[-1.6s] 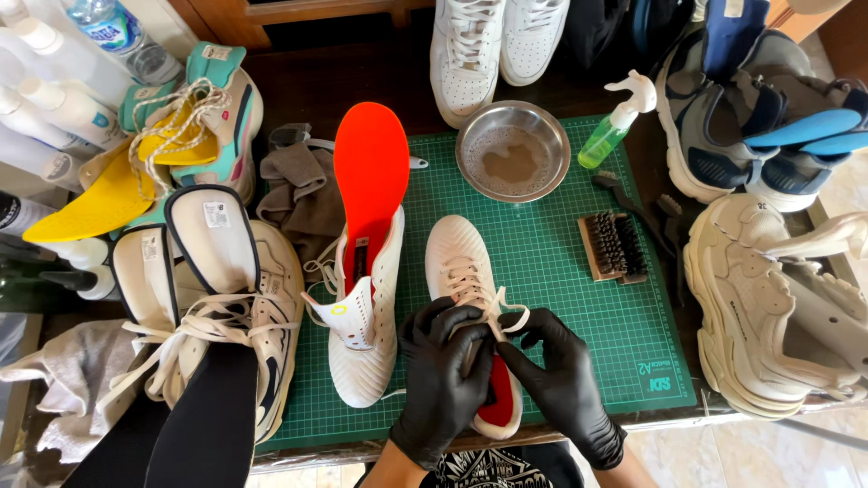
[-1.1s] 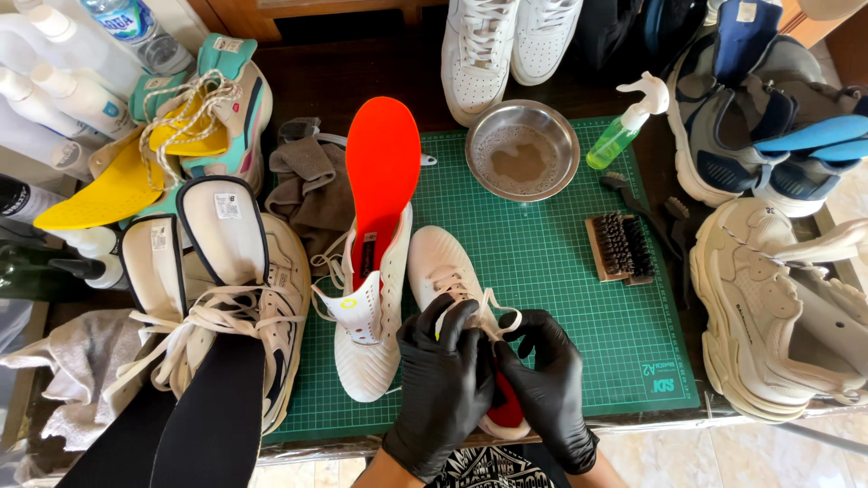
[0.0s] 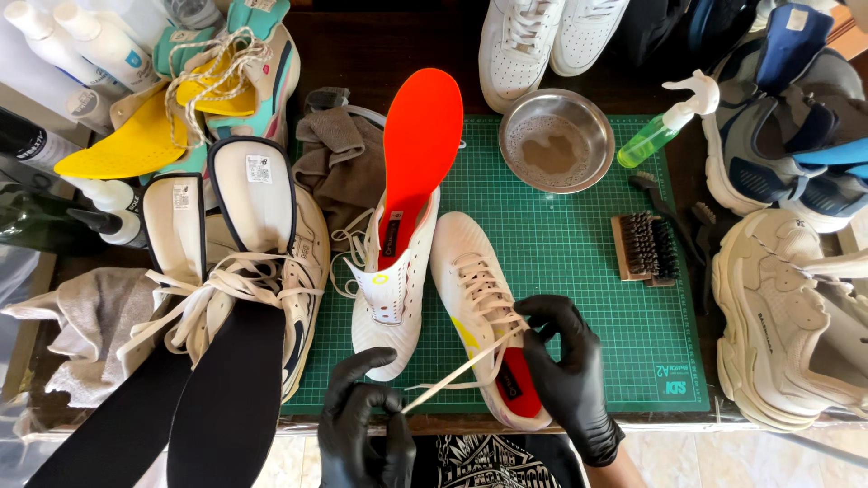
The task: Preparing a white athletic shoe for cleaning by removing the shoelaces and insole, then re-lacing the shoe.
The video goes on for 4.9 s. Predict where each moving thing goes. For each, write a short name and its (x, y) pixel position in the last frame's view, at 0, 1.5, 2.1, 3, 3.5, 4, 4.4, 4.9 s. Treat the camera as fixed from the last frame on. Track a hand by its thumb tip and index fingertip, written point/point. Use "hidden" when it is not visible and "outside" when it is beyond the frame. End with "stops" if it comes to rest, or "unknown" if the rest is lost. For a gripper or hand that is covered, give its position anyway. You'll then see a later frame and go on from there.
white soccer cleat: (486, 314) (513, 307) (512, 310) (506, 310) (508, 314) (502, 316) (503, 304) (503, 305)
white shoelace: (486, 342) (518, 315) (513, 325) (496, 293) (510, 290) (495, 296) stops
left hand: (392, 410)/(402, 414) (492, 380)/(479, 379) (458, 351)/(474, 336) (454, 340)/(454, 320) (467, 361)/(471, 344) (483, 332)/(477, 329) (490, 311)/(483, 324) (497, 315)/(487, 329)
right hand: (532, 334)/(522, 310) (537, 342)/(520, 329) (521, 356)/(531, 341) (513, 283)/(512, 276) (525, 277)/(523, 268) (526, 310)/(527, 292) (514, 329)/(512, 318) (512, 328)/(507, 317)

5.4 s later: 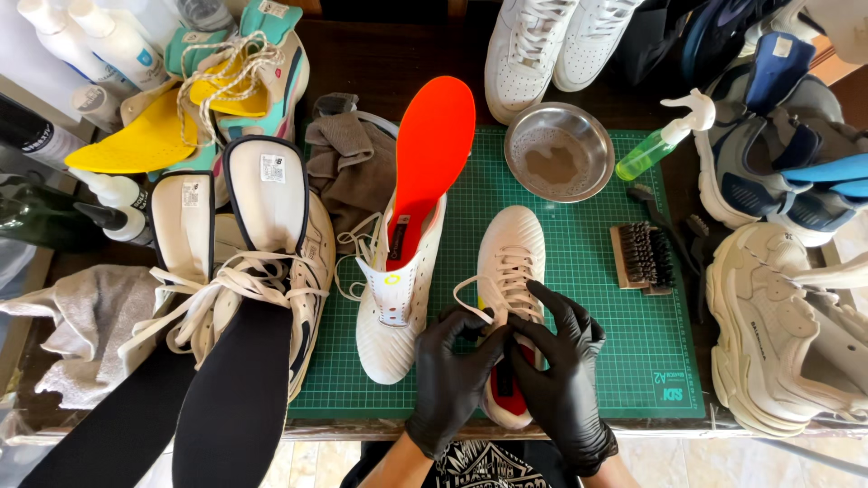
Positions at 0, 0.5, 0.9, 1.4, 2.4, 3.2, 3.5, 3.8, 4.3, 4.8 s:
white shoelace: (502, 293) (503, 294) (526, 332) (532, 309) (519, 279) (516, 276) (498, 279) (500, 280) (497, 275) (502, 272)
left hand: (506, 328)/(493, 335) (504, 319)/(502, 316) (497, 316)/(488, 324) (515, 321)/(503, 302) (527, 333)/(522, 296) (518, 348)/(511, 329) (518, 336)/(494, 337) (522, 327)/(496, 330) (525, 320)/(497, 325) (529, 326)/(507, 330)
right hand: (512, 340)/(507, 322) (524, 329)/(526, 334) (643, 392)/(641, 400) (538, 451)/(541, 447) (542, 346)/(532, 317) (539, 321)/(540, 323) (533, 322)/(546, 342) (532, 355)/(532, 347) (523, 363)/(536, 363) (523, 351)/(546, 335)

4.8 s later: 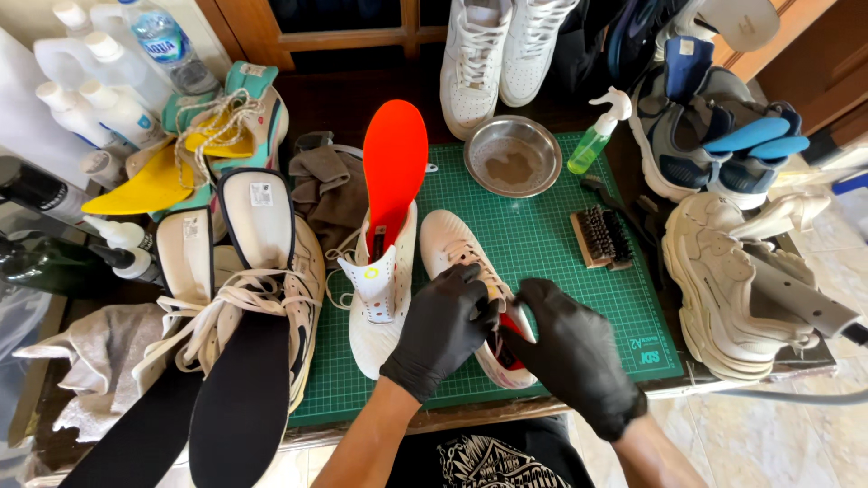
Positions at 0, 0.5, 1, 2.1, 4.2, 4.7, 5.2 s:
white soccer cleat: (472, 285) (475, 281) (470, 276) (540, 330) (332, 59) (351, 74) (351, 74)
white soccer cleat: (380, 291) (380, 291) (380, 291) (380, 291) (380, 291) (380, 291) (432, 302)
red-orange insole: (393, 169) (393, 169) (393, 169) (393, 169) (393, 169) (393, 169) (562, 218)
left hand: (500, 305)/(482, 312) (489, 314)/(483, 293) (483, 300)/(480, 301) (506, 326)/(533, 323) unknown
right hand: (499, 329)/(517, 312) (505, 296)/(505, 291) (466, 391)/(463, 310) (599, 262)/(603, 212) (379, 84)/(394, 35) (397, 84)/(389, 72) (513, 241)/(528, 212)

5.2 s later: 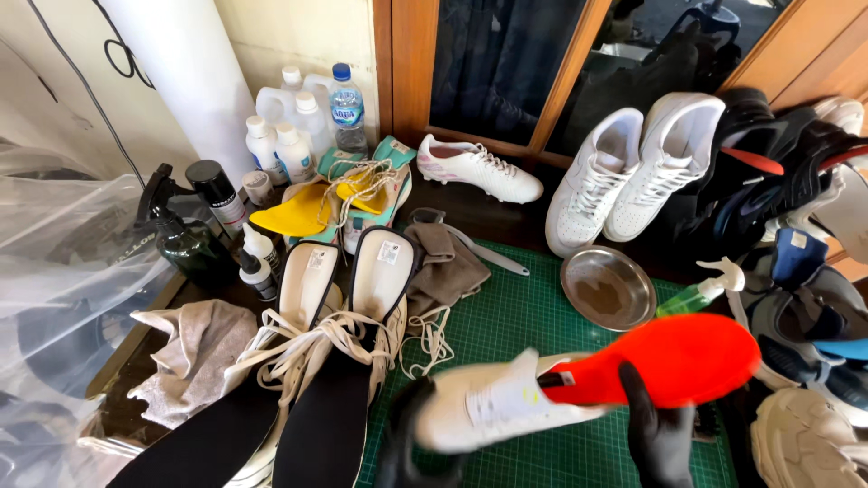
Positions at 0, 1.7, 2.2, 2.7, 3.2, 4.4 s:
white soccer cleat: (509, 401) (547, 404) (547, 404) (547, 404) (536, 390) (534, 391)
red-orange insole: (658, 363) (488, 407) (472, 420) (528, 434) (708, 487) (600, 419)
left hand: (447, 470)/(415, 399) (417, 357)/(485, 332) (422, 363)/(470, 371) (469, 412)/(506, 370) (530, 377)/(516, 329) (513, 367)/(518, 343)
right hand: (607, 370)/(624, 346) outside/(541, 475) outside/(536, 420) outside/(571, 431) (638, 474)/(656, 430) (605, 448)/(595, 433)

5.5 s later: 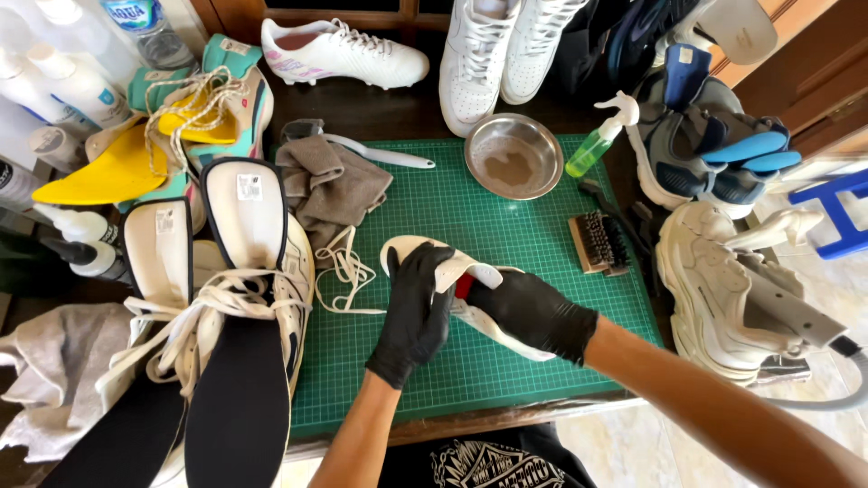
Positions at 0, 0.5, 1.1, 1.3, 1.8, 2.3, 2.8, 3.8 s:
white soccer cleat: (468, 296) (474, 300) (474, 294) (474, 293) (478, 300) (456, 298) (450, 300) (446, 308)
red-orange insole: (465, 286) (495, 304) (505, 302) (498, 301) (468, 341) stops
left hand: (450, 282)/(456, 254) (454, 285)/(458, 259) (452, 293)/(455, 262) (447, 293)/(451, 259) (449, 313)/(441, 302) (461, 317)/(427, 275) (413, 306)/(402, 263) (438, 310)/(426, 286)
right hand: (466, 305)/(470, 302) (539, 382)/(529, 342) (533, 342)/(509, 314) (519, 358)/(511, 317) (512, 313)/(505, 270) (453, 279)/(484, 194) (482, 306)/(457, 291) (463, 335)/(457, 305)

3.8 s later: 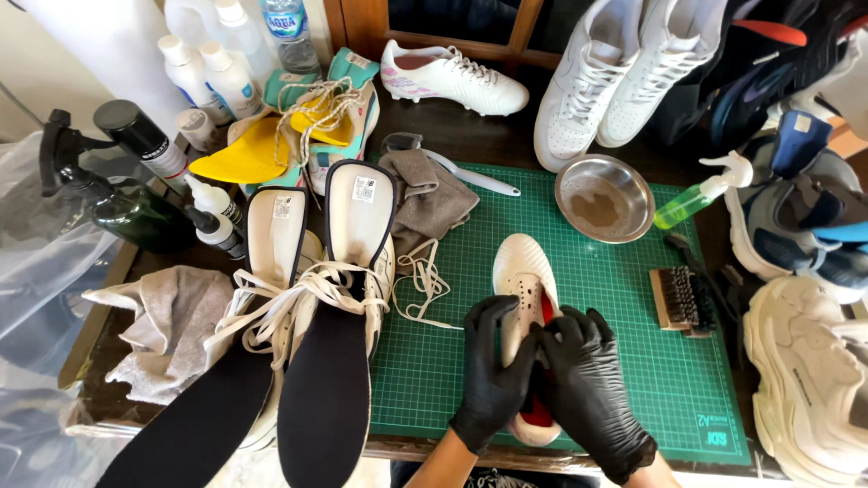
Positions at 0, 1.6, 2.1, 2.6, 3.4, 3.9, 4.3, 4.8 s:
white soccer cleat: (525, 332) hidden hidden (568, 313) (568, 313) (568, 313) (565, 316) (558, 319)
white shoelace: (423, 282) (423, 282) (423, 282) (460, 282) (546, 251) (504, 251) (454, 287) (447, 292)

